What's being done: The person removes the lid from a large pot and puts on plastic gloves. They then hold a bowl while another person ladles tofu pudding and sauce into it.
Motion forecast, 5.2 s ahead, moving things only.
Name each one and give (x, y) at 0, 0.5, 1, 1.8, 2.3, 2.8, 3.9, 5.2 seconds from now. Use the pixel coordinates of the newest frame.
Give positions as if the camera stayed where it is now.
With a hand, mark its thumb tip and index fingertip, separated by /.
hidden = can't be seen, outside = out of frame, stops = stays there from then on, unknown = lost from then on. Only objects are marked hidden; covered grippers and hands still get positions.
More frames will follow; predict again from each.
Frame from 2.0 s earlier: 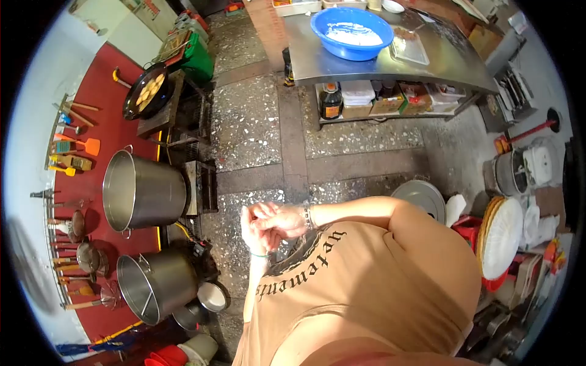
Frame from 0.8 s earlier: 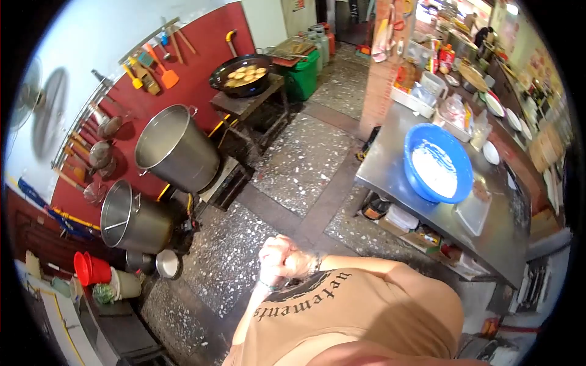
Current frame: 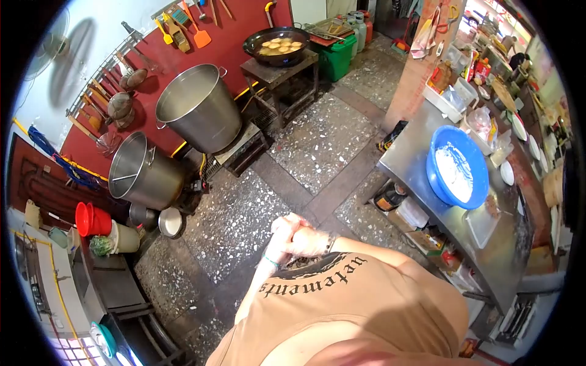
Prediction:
left hand: (297, 220)/(305, 225) (297, 221)/(305, 226) (297, 223)/(305, 229) (268, 240)/(280, 245) (245, 256)/(260, 257) (267, 233)/(273, 230) (299, 232)/(308, 232) (294, 235)/(300, 232)
right hand: (276, 248)/(276, 233) (277, 251)/(275, 232) (277, 254)/(276, 233) (260, 271)/(252, 250) (253, 283)/(239, 269) (257, 266)/(247, 249) (281, 263)/(280, 245) (274, 260)/(271, 239)

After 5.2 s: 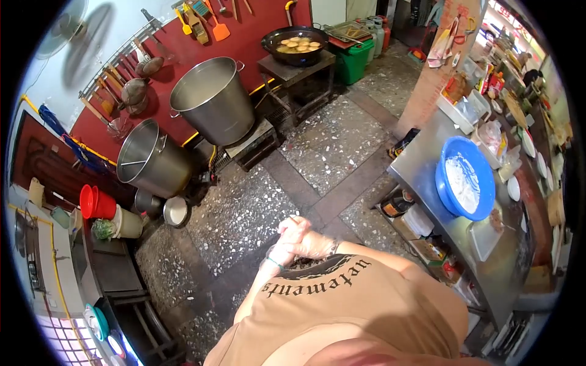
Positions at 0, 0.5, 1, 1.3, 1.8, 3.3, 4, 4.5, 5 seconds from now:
left hand: (304, 231)/(310, 228) (306, 229)/(308, 226) (308, 229)/(310, 228) (307, 228)/(309, 228) (296, 232)/(302, 231) (273, 258)/(285, 253) (279, 247)/(284, 241) (284, 238)/(276, 232) (308, 234)/(289, 208)
right hand: (283, 253)/(281, 232) (283, 251)/(280, 231) (285, 254)/(281, 234) (285, 255)/(281, 234) (278, 259)/(271, 239) (268, 278)/(259, 257) (270, 274)/(258, 251) (273, 268)/(255, 235) (291, 253)/(279, 241)

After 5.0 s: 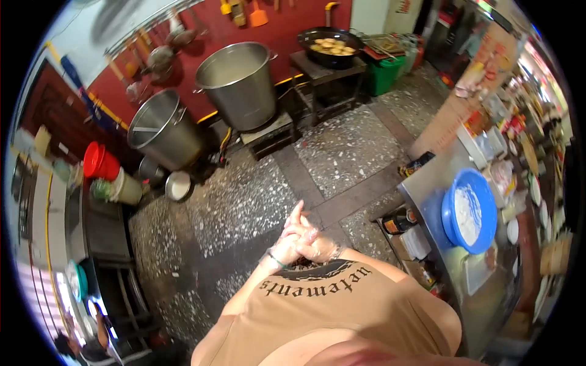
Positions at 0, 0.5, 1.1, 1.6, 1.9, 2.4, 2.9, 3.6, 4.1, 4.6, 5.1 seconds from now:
left hand: (315, 235)/(300, 205) (323, 231)/(323, 215) (317, 231)/(308, 212) (314, 231)/(306, 217) (314, 230)/(308, 218) (289, 216)/(270, 197) (303, 219)/(321, 220) (322, 248)/(323, 246) (320, 242)/(321, 237) (332, 228)/(333, 222) (348, 206)/(352, 194)
right hand: (294, 250)/(284, 236) (302, 248)/(298, 232) (296, 251)/(290, 233) (293, 251)/(290, 234) (291, 251)/(287, 235) (294, 232)/(294, 210) (300, 242)/(290, 250) (296, 250)/(299, 245) (286, 264)/(290, 252) (298, 249)/(299, 244) (333, 211)/(332, 203)

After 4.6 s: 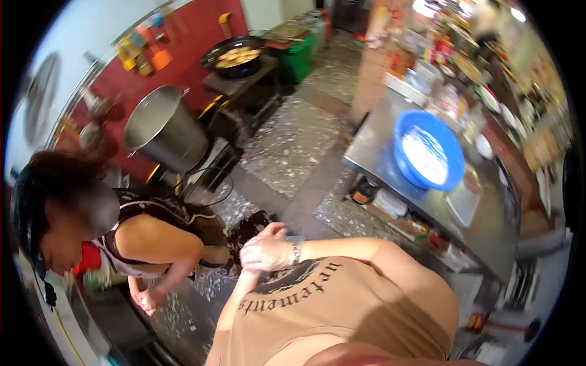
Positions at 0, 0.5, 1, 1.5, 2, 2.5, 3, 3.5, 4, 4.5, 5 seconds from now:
left hand: (282, 234)/(281, 227) (283, 209)/(283, 196) (248, 187)/(249, 180) (202, 126)/(203, 122) (210, 86)/(217, 84) (247, 70)/(254, 72) (284, 56)/(291, 58) (323, 33)/(328, 33) (280, 51)/(280, 48) (282, 69)/(281, 69) (318, 5)/(317, 8)
right hand: (249, 270)/(249, 264) (259, 224)/(255, 217) (215, 187)/(211, 184) (192, 143)/(200, 143) (216, 132)/(219, 140) (243, 121)/(247, 129) (276, 99)/(277, 110) (309, 67)/(305, 67) (310, 46)/(307, 48) (298, 47)/(294, 50) (304, 12)/(300, 18)

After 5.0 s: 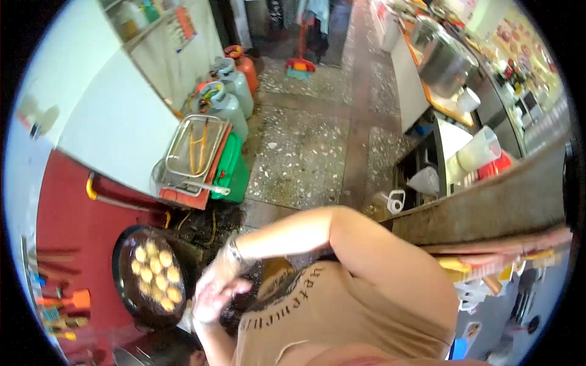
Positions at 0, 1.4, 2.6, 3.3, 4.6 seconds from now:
left hand: (241, 271)/(243, 273) (441, 56)/(444, 59) (473, 75)/(472, 74) (490, 80)/(488, 73) (487, 49)/(484, 45)
right hand: (215, 291)/(215, 293) (450, 49)/(450, 48) (478, 71)/(475, 70) (502, 95)/(500, 93) (488, 59)/(482, 53)

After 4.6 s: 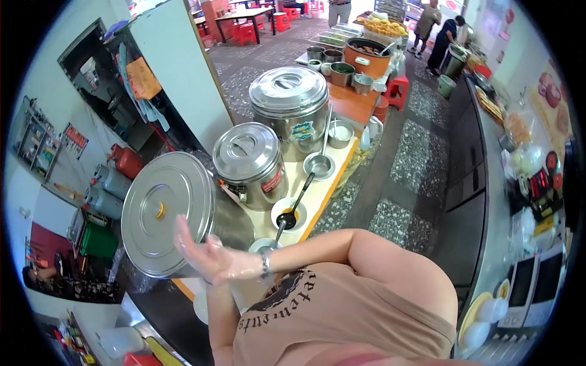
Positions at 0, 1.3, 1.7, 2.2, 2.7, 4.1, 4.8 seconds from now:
large steel pot lid with yellow knob: (165, 213) (137, 224) (121, 348) outside stops
small steel pot lid: (245, 150) (245, 150) (245, 150) (245, 150) (245, 150) (278, 87) (271, 97)
left hand: (216, 244)/(185, 223) (121, 261)/(127, 264) outside/(122, 355) outside outside (246, 249)/(243, 247) (214, 318)/(206, 323)
right hand: (215, 285)/(196, 249) (164, 159)/(174, 161) (110, 354)/(103, 342) outside outside (282, 83)/(282, 79) (279, 235)/(271, 223)

